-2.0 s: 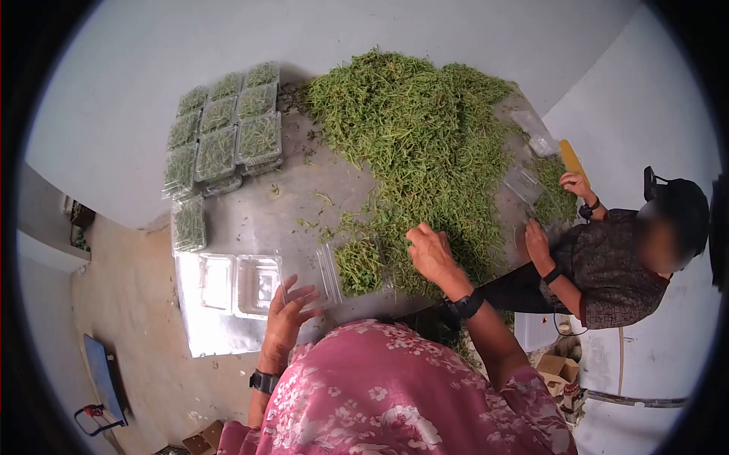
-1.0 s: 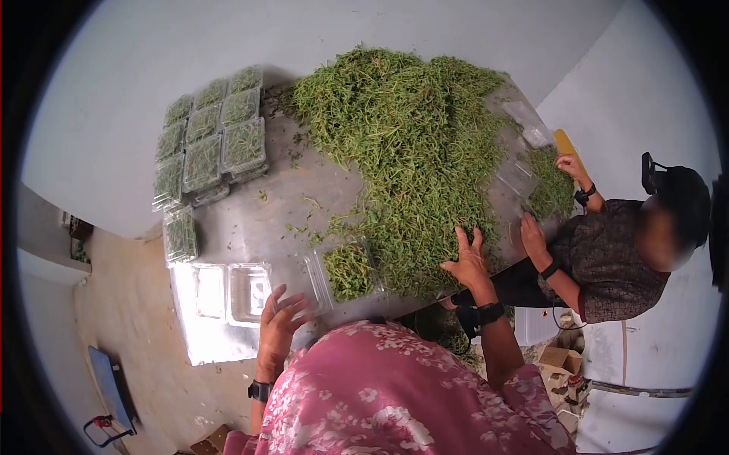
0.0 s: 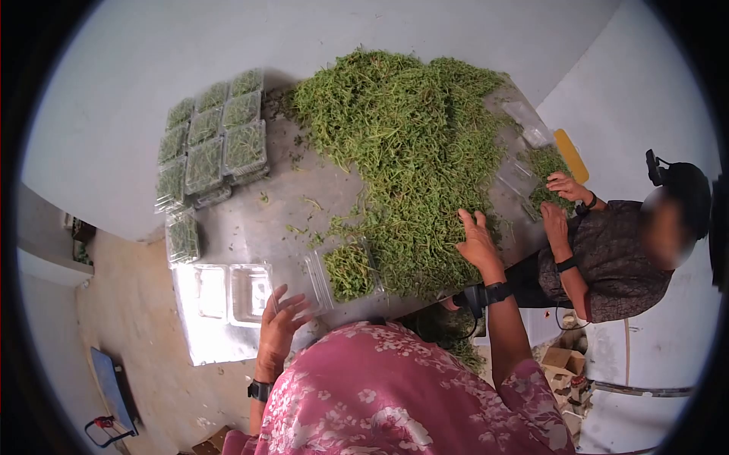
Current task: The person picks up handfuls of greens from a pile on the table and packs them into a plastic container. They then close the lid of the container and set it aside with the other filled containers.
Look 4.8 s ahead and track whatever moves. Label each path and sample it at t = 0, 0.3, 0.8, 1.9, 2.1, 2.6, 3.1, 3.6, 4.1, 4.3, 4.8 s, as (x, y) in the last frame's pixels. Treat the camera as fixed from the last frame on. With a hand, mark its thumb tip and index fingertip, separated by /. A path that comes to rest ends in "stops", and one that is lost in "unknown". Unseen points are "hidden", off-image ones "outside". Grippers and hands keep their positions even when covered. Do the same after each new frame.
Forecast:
clear plastic clamshell container: (330, 276) (330, 277) (330, 278) (324, 279) (325, 280) (326, 279) (324, 281) (318, 282) stops
handful of greens: hidden hidden hidden (449, 221) (445, 229) (431, 237) (431, 229) (348, 268) (335, 279) (336, 276) hidden
right hand: (461, 242)/(464, 212) (464, 219)/(465, 216) (441, 240)/(455, 218) (440, 221)/(444, 210) (439, 230)/(443, 219) (425, 246)/(436, 220) (420, 235)/(428, 224) (347, 280)/(350, 257) (340, 290)/(340, 279) (339, 281)/(336, 268) (335, 272)/(336, 267)

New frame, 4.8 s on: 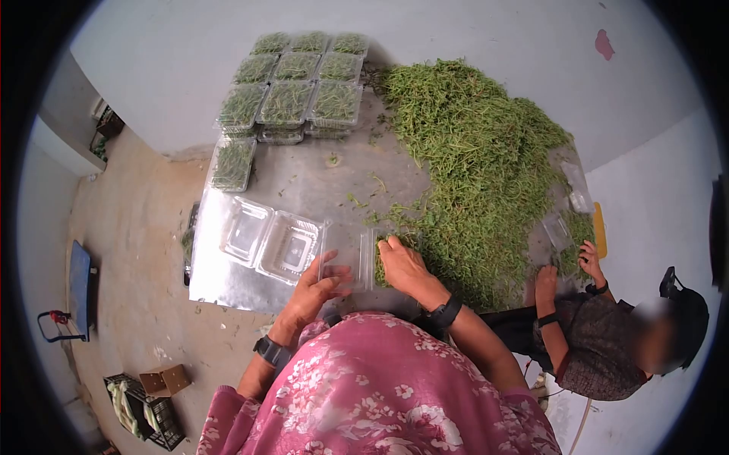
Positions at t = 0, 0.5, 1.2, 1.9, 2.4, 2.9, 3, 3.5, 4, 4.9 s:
right hand: (387, 256)/(388, 251) (398, 269)/(399, 263) (396, 258)/(395, 246) (378, 253)/(388, 243) (389, 244)/(389, 236) (396, 250)/(397, 235) (387, 255)/(388, 243) (391, 272)/(380, 256) (398, 282)/(387, 267) (409, 270)/(401, 260)

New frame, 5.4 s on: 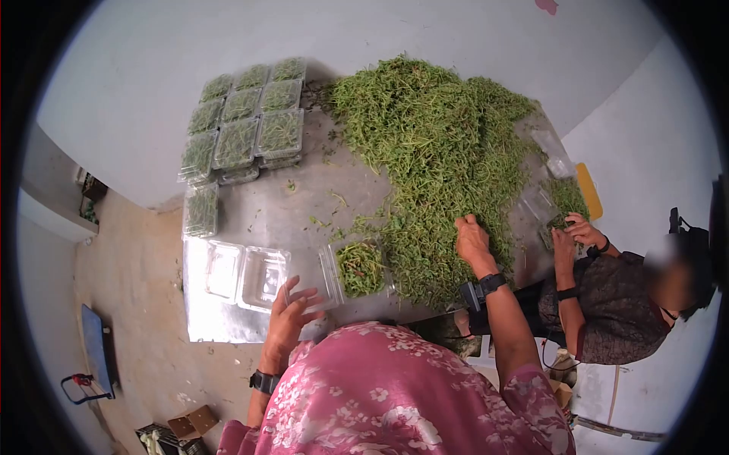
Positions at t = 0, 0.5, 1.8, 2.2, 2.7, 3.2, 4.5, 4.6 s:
handful of greens: hidden (449, 229) (376, 257) (359, 267) (349, 263) hidden hidden hidden
right hand: (462, 236)/(458, 218) (441, 233)/(449, 220) (375, 266)/(388, 264) (363, 273)/(370, 260) (354, 279)/(354, 276) (354, 280)/(350, 273) (481, 240)/(486, 247) (477, 241)/(485, 250)

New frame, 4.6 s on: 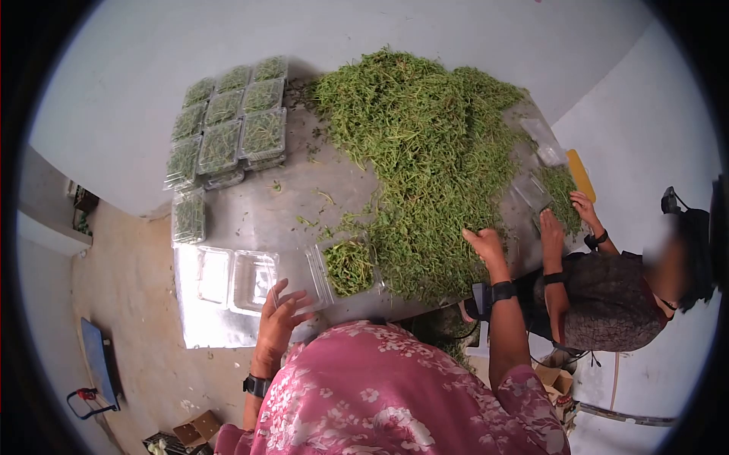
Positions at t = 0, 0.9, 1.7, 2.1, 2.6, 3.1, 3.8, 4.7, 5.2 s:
handful of greens: (470, 231) (459, 233) (459, 224) (377, 248) (356, 263) (346, 261) hidden hidden hidden
right hand: (467, 233)/(477, 242) (456, 239)/(463, 233) (453, 226)/(455, 224) (373, 257)/(376, 248) (361, 270)/(369, 263) (358, 272)/(357, 265) (378, 250)/(382, 249) (381, 233)/(385, 232) (361, 264)/(372, 259)

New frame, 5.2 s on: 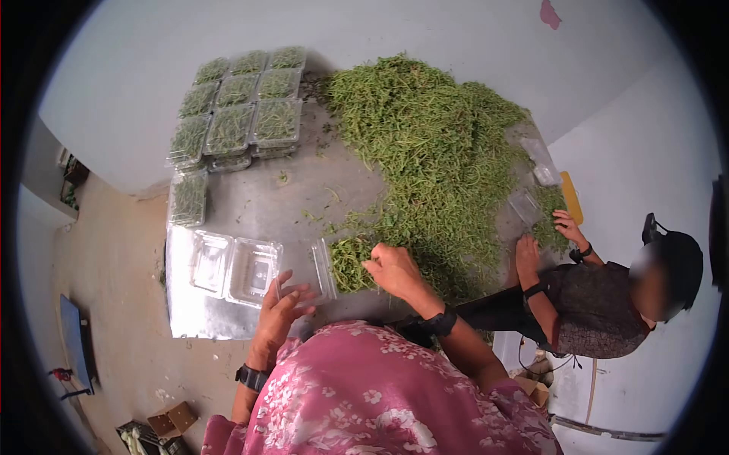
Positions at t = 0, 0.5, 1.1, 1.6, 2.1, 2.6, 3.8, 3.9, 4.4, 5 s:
right hand: (368, 263)/(379, 258) (369, 265)/(375, 263) (370, 263)/(375, 254) (362, 261)/(368, 244) (366, 269)/(371, 252) (361, 270)/(362, 268) (351, 273)/(348, 271) (362, 260)/(359, 256) (366, 270)/(362, 261) (389, 267)/(387, 265)

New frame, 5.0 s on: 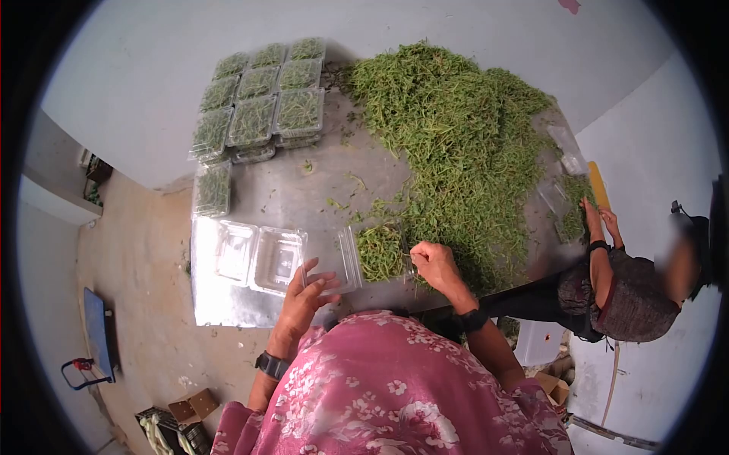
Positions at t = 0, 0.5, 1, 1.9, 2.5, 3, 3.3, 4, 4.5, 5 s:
handful of greens: hidden hidden hidden hidden hidden (477, 164) (487, 180) (476, 205) (480, 200) (472, 215)
right hand: (415, 256)/(413, 253) (408, 246)/(409, 243) (396, 262)/(393, 254) (413, 234)/(415, 223) (484, 190)/(473, 161) (480, 184)/(469, 166) (489, 195)/(484, 180) (475, 214)/(475, 202) (472, 206)/(478, 196) (470, 223)/(480, 209)

